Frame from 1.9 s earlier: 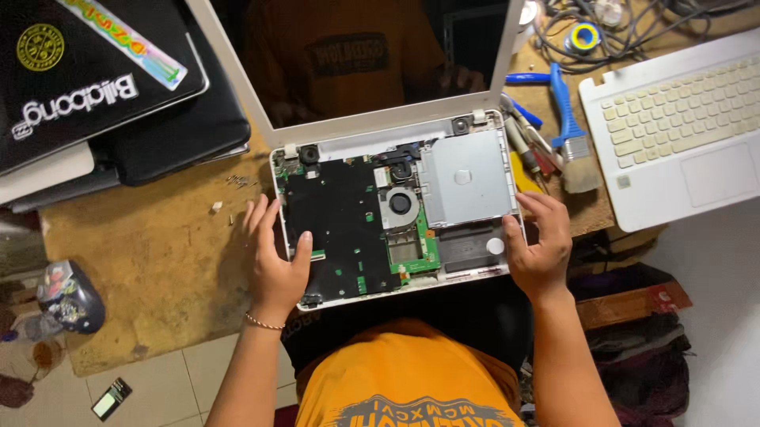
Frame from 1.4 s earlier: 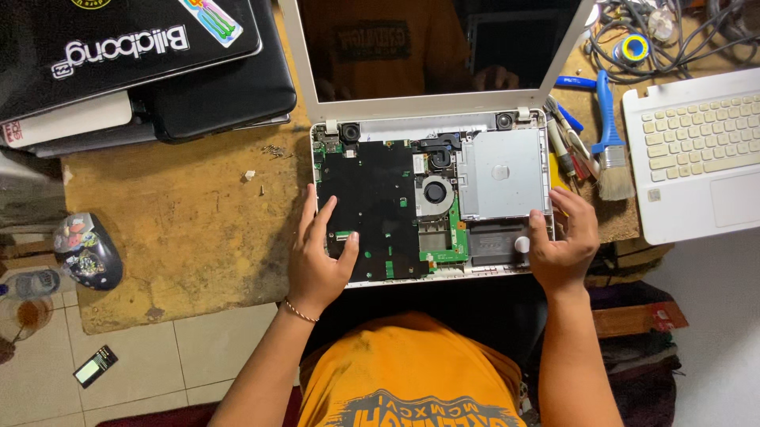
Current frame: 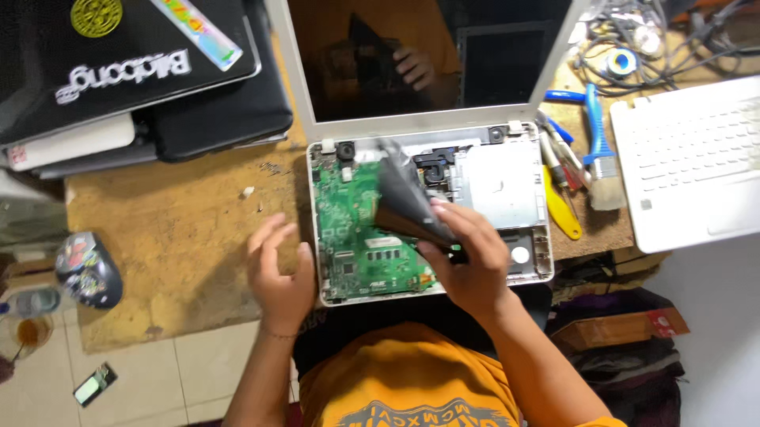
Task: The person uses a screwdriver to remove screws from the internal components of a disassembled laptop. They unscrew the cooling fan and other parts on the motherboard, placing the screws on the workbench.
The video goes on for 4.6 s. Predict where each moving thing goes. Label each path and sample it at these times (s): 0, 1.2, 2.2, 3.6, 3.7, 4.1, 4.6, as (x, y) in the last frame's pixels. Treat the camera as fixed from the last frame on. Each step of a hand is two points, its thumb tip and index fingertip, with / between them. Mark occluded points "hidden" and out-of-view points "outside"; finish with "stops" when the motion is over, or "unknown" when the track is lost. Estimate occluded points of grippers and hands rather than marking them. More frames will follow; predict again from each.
white opened laptop: (425, 160) (425, 160) (409, 171) (415, 174) (414, 173) (414, 169) (425, 194)
black insulating sheet with cutouts: (406, 199) (686, 168) stops
left hand: (304, 243)/(294, 225) (292, 198)/(283, 180) (270, 112)/(271, 104) (296, 174)/(288, 152) (287, 169)/(276, 142) (266, 56)/(272, 75) (230, 181)/(278, 195)
right hand: (415, 241)/(435, 211) (587, 213)/(588, 203) (522, 226)/(534, 216) (506, 98)/(512, 95) (507, 96)/(516, 93) (503, 96)/(520, 97) (517, 117)/(513, 94)

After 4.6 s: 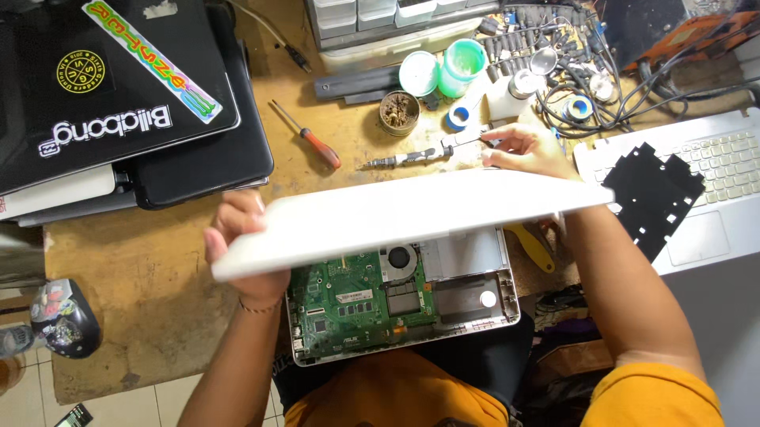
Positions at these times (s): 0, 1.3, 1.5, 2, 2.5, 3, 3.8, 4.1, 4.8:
white opened laptop: (398, 237) (388, 232) (387, 223) (388, 216) (387, 218) (389, 205) (386, 208) (385, 210) (393, 210)
silver and black precision screwdriver: (430, 154) (637, 211) (569, 241) (540, 256) (520, 315) (528, 289) (520, 273) (524, 282) (566, 271)
left hand: (204, 233)/(253, 244) (242, 209)/(285, 201) (229, 186)/(255, 207) (233, 115)/(266, 130) (302, 296)/(273, 263) (294, 259)/(267, 238) (228, 104)/(231, 145) (229, 108)/(231, 150) (271, 203)/(272, 193)
right hand: (486, 158)/(482, 136) (597, 250)/(576, 243) (541, 272)/(533, 262) (511, 257)/(513, 257) (501, 307)/(505, 308) (513, 287)/(513, 271) (511, 285)/(515, 281) (514, 291)/(516, 286) (560, 307)/(540, 280)

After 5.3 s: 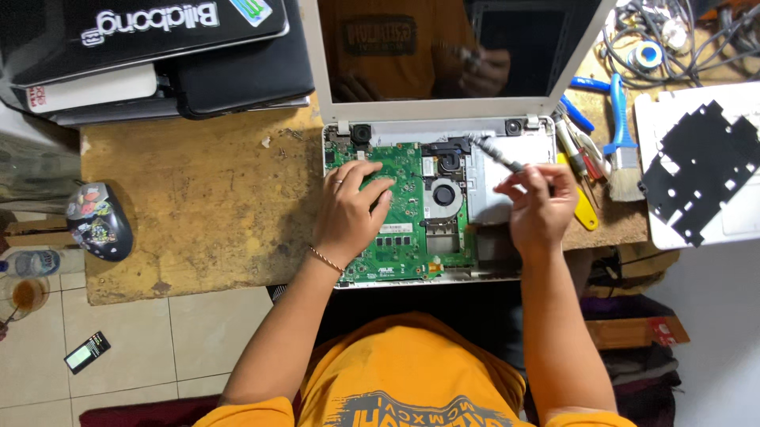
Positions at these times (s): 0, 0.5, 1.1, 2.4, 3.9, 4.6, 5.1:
silver and black precision screwdriver: (508, 164) (511, 172) (508, 177) (497, 165) (497, 161) (473, 161) (460, 166)
left hand: (387, 191)/(390, 183) (365, 179)/(359, 161) (390, 194)/(386, 176) (429, 189)/(434, 176) stops
right hand: (530, 169)/(533, 170) (520, 174)/(536, 168) (529, 175)/(564, 159) (493, 167)/(502, 164) (484, 167)/(490, 157) (465, 165)/(458, 151) (465, 158)/(484, 160)

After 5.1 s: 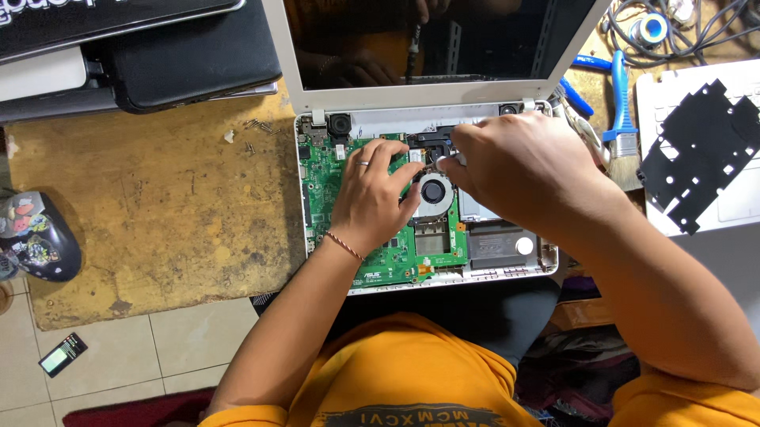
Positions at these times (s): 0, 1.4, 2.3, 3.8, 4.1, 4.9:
silver and black precision screwdriver: (449, 163) (452, 159) (462, 159) (429, 146) (442, 132) (546, 182)
small white-labelled wireless card: (416, 155) (416, 155) (416, 155) (417, 160) (429, 144) (421, 159)
left hand: (413, 184)/(417, 169) (416, 182)/(418, 166) (416, 183)/(418, 165) (401, 178)/(395, 180) (404, 180)/(397, 182) (421, 197)/(417, 194)
right hand: (454, 154)/(476, 155) (462, 165)/(446, 134) (467, 170)/(468, 145) (425, 175)/(432, 146) (435, 159)/(450, 133) (540, 192)/(554, 172)

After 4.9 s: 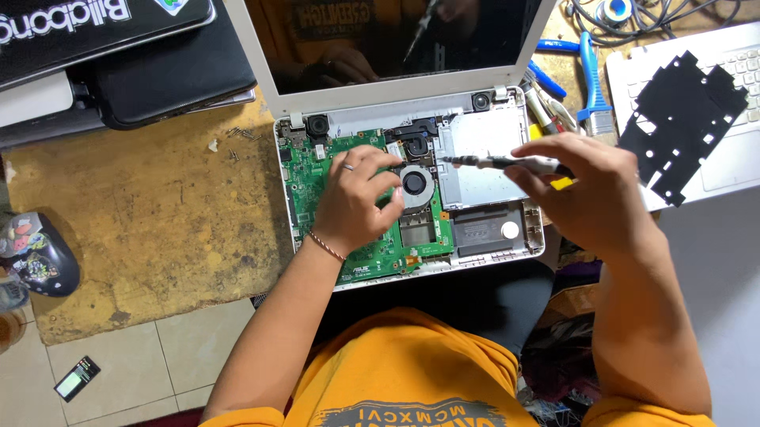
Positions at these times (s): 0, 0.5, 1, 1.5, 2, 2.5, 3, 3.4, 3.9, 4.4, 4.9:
silver and black precision screwdriver: (513, 164) (487, 170) (481, 169) (464, 159) (455, 158) (463, 153) (465, 152) (470, 155) (477, 159) (489, 183) (489, 176)
tiny screw: hidden hidden hidden hidden hidden hidden hidden hidden (433, 171) (406, 184) (372, 166)
left hand: (399, 191)/(396, 188) (404, 204)/(400, 205) (404, 203)/(400, 205) (404, 205)/(401, 205) (401, 202)/(400, 204) (403, 203)/(400, 203) (406, 203)/(402, 204) (406, 201)/(403, 201) (401, 195)/(399, 197) (398, 188)/(400, 189) (369, 171)/(370, 170)
right hand: (509, 174)/(519, 154) (489, 168)/(494, 165) (482, 168)/(488, 161) (472, 159)/(465, 167) (450, 156)/(446, 124) (456, 158)/(448, 125) (459, 159)/(466, 133) (470, 160)/(472, 139) (479, 171)/(481, 147) (499, 182)/(510, 172) (511, 176)/(523, 171)

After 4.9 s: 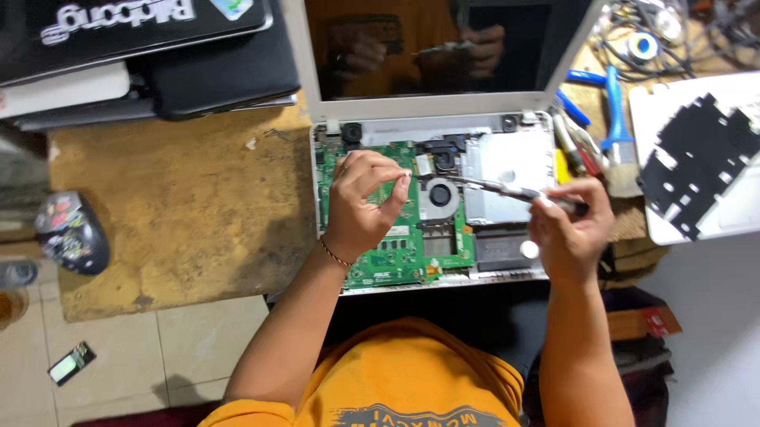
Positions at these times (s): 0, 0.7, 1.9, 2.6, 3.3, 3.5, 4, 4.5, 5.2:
silver and black precision screwdriver: (518, 193) (571, 199) (554, 200) (433, 151) (399, 140) (379, 140) (371, 140) (373, 140) (364, 150)
tiny screw: (410, 173) (291, 188) hidden hidden hidden hidden hidden hidden hidden
left hand: (407, 178)/(408, 178) (285, 189)/(286, 190) (322, 179)/(321, 169) (338, 193)/(340, 174) (369, 193)/(360, 160) (366, 193)/(347, 159) (365, 192)/(348, 161) (364, 192)/(349, 160) (365, 192)/(355, 161)
right hand: (540, 195)/(551, 192) (586, 213)/(598, 215) (572, 214)/(585, 216) (435, 154)/(443, 143) (403, 138)/(403, 129) (384, 131)/(402, 129) (375, 130)/(389, 129) (373, 144)/(386, 135) (383, 137)/(356, 118)

